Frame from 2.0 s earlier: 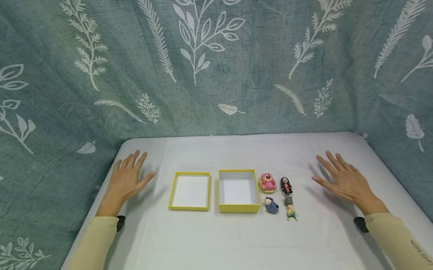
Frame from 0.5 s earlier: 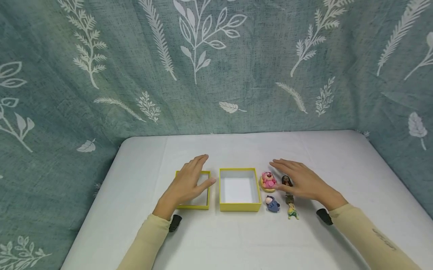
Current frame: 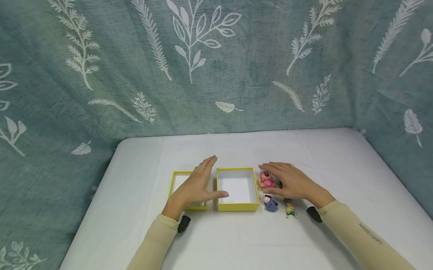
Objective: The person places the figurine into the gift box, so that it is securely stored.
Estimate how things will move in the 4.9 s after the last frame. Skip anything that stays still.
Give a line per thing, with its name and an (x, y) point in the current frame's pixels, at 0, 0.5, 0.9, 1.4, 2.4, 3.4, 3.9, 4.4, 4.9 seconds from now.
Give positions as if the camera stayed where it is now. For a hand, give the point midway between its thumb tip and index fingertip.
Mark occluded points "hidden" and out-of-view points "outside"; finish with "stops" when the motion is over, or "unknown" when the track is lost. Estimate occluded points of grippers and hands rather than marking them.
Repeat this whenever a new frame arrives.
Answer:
pink bear figurine: (267, 181) (267, 181) (267, 181) (266, 180) (267, 178) (263, 171) (253, 176) (244, 181) (244, 183)
right hand: (265, 177) (264, 178) (266, 177) (267, 178) (268, 177) (265, 171) (254, 175) (245, 182) (245, 183)

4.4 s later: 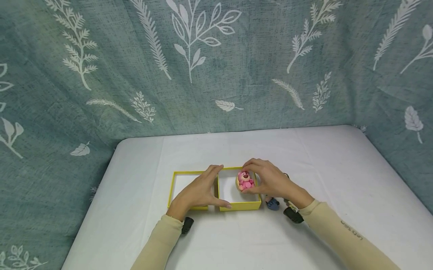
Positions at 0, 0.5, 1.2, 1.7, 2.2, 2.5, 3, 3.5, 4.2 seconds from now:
pink bear figurine: (245, 181) (246, 182) (245, 184) (239, 185) (233, 186) (232, 187) stops
right hand: (246, 181) (246, 182) (246, 183) (241, 184) (235, 186) stops

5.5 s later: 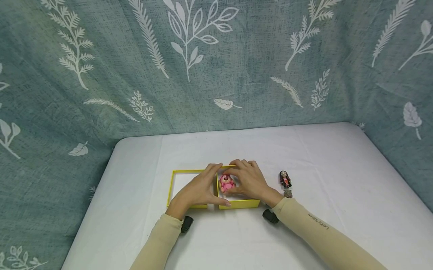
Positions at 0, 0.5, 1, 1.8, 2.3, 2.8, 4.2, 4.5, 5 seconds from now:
right hand: (229, 182) (228, 181) (229, 181) (229, 181) (229, 181) (228, 181) (264, 176) (269, 186) (271, 198)

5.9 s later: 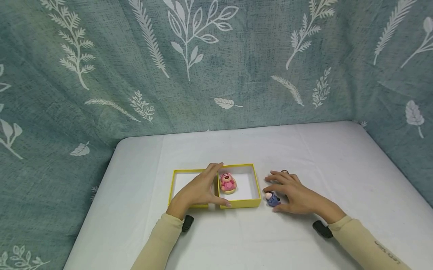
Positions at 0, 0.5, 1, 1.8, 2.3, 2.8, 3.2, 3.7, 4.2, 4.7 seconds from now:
blue donkey figurine: (273, 200) (273, 200) (273, 199) (268, 187) (263, 183) (250, 181) (240, 181) (239, 183) (237, 186) (234, 185)
right hand: (272, 199) (271, 198) (272, 198) (269, 186) (263, 182) (251, 181) (242, 179) (241, 182) (239, 183) (236, 185)

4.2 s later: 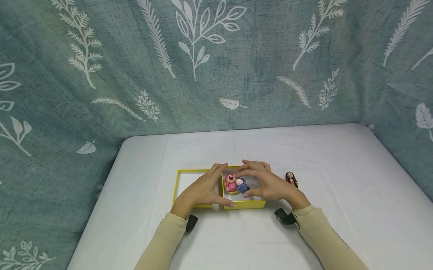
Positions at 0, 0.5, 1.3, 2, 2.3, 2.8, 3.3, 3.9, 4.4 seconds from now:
blue donkey figurine: (242, 187) (238, 186) (236, 188) (235, 189) (235, 190) (235, 193) stops
right hand: (244, 184) (241, 186) (238, 187) (238, 188) (237, 189) (238, 192) stops

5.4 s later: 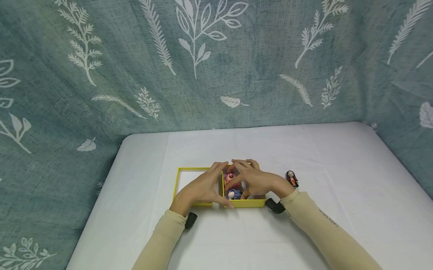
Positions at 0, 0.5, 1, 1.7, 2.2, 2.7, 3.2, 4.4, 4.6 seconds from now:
right hand: (238, 195) (240, 195) (238, 196) (238, 194) (238, 194) (240, 193) (256, 181) (284, 174) (283, 175)

